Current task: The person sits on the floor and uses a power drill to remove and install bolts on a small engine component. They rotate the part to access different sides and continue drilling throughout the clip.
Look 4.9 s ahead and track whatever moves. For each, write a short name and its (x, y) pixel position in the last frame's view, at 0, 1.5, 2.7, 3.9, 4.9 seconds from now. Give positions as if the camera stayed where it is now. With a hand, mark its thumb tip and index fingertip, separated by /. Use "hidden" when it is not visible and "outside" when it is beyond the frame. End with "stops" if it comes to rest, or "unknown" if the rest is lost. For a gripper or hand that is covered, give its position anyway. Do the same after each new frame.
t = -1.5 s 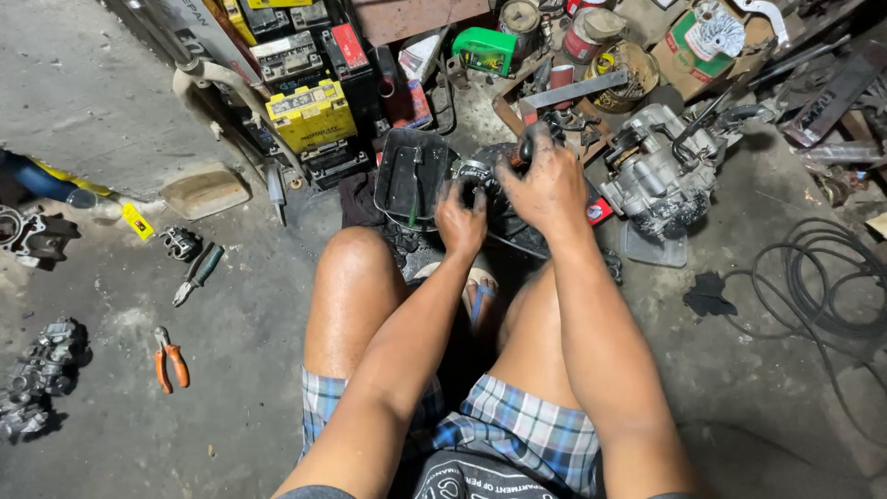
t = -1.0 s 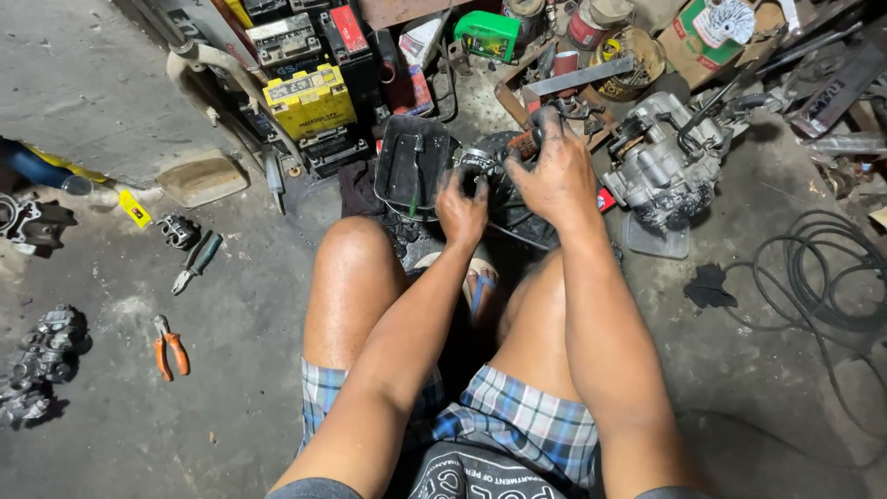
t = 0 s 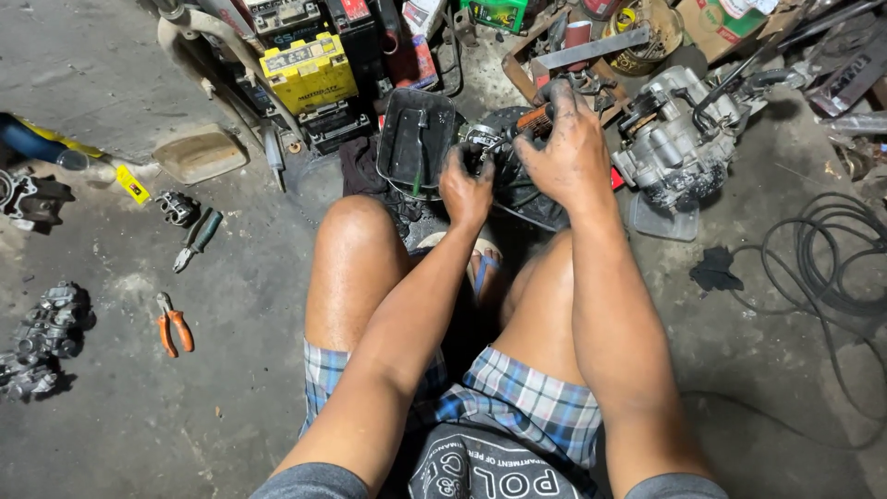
right hand: (516, 138)/(560, 81) (507, 141)/(529, 91) (513, 118)/(554, 100) (518, 137)/(546, 111) (523, 129)/(551, 113)

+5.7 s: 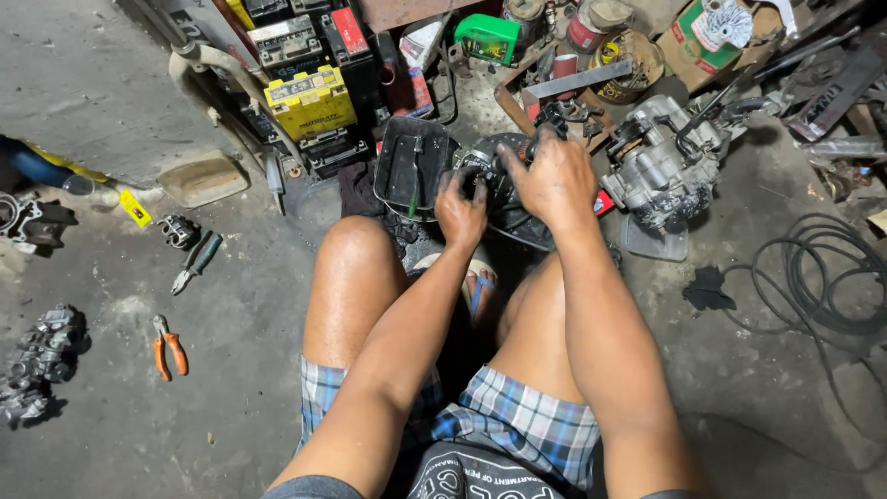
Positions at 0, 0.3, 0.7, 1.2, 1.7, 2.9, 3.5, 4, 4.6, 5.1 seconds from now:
right hand: (510, 149)/(540, 141) (508, 160)/(531, 145) (511, 157)/(530, 142) (516, 163)/(536, 149) (512, 162)/(538, 138) (516, 172)/(532, 136) (508, 160)/(529, 136) (515, 160)/(531, 138) (507, 171)/(526, 128) (508, 170)/(523, 129)

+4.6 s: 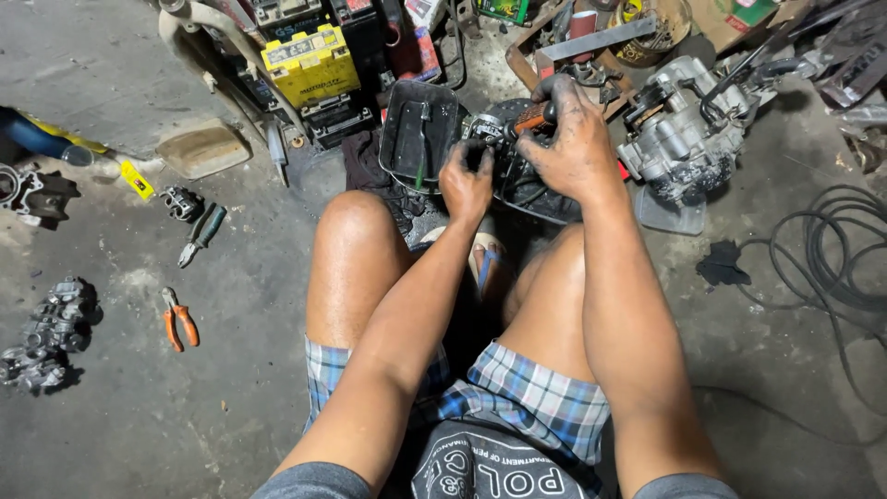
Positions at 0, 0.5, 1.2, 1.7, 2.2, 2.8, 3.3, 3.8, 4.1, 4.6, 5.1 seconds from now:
right hand: (520, 140)/(541, 93) (520, 140)/(538, 94) (511, 137)/(555, 78) (499, 129)/(538, 87) (512, 129)/(537, 95) (510, 126)/(542, 96) (516, 119)/(543, 97) (513, 137)/(535, 110) (523, 127)/(561, 112) (523, 139)/(542, 107) (528, 120)/(552, 111)

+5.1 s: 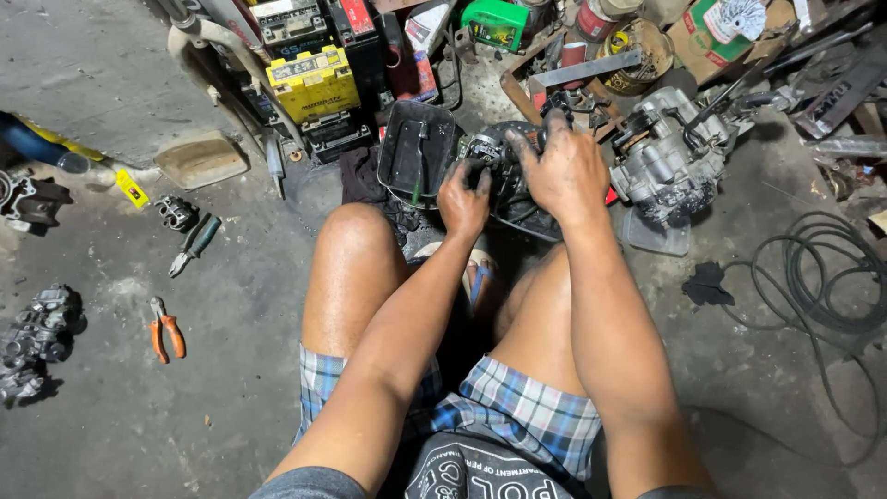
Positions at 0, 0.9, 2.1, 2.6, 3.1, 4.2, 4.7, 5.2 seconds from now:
right hand: (523, 139)/(545, 130) (522, 142)/(547, 132) (518, 152)/(535, 129) (505, 138)/(547, 123) (517, 149)/(537, 129) (517, 145)/(543, 135) (517, 154)/(541, 131) (513, 147)/(537, 133)

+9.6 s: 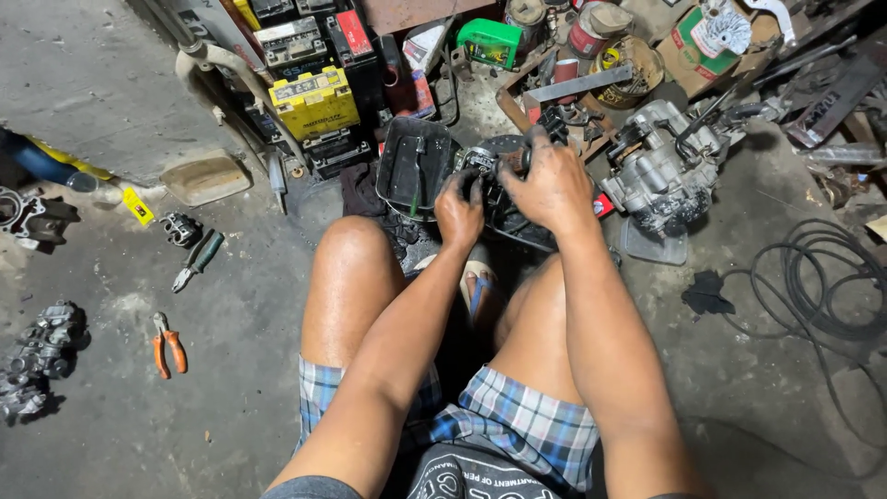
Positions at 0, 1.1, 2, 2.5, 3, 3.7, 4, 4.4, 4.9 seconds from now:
orange and black screwdriver: (524, 159) (524, 157) (525, 158) (529, 153) (537, 140) hidden hidden hidden hidden
right hand: (504, 169)/(529, 151) (506, 170)/(530, 147) (510, 163)/(535, 150) (505, 162)/(529, 147) (508, 144)/(530, 152) (487, 199)/(507, 155) (482, 213)/(492, 159) (491, 194)/(489, 155) (494, 186)/(490, 149)

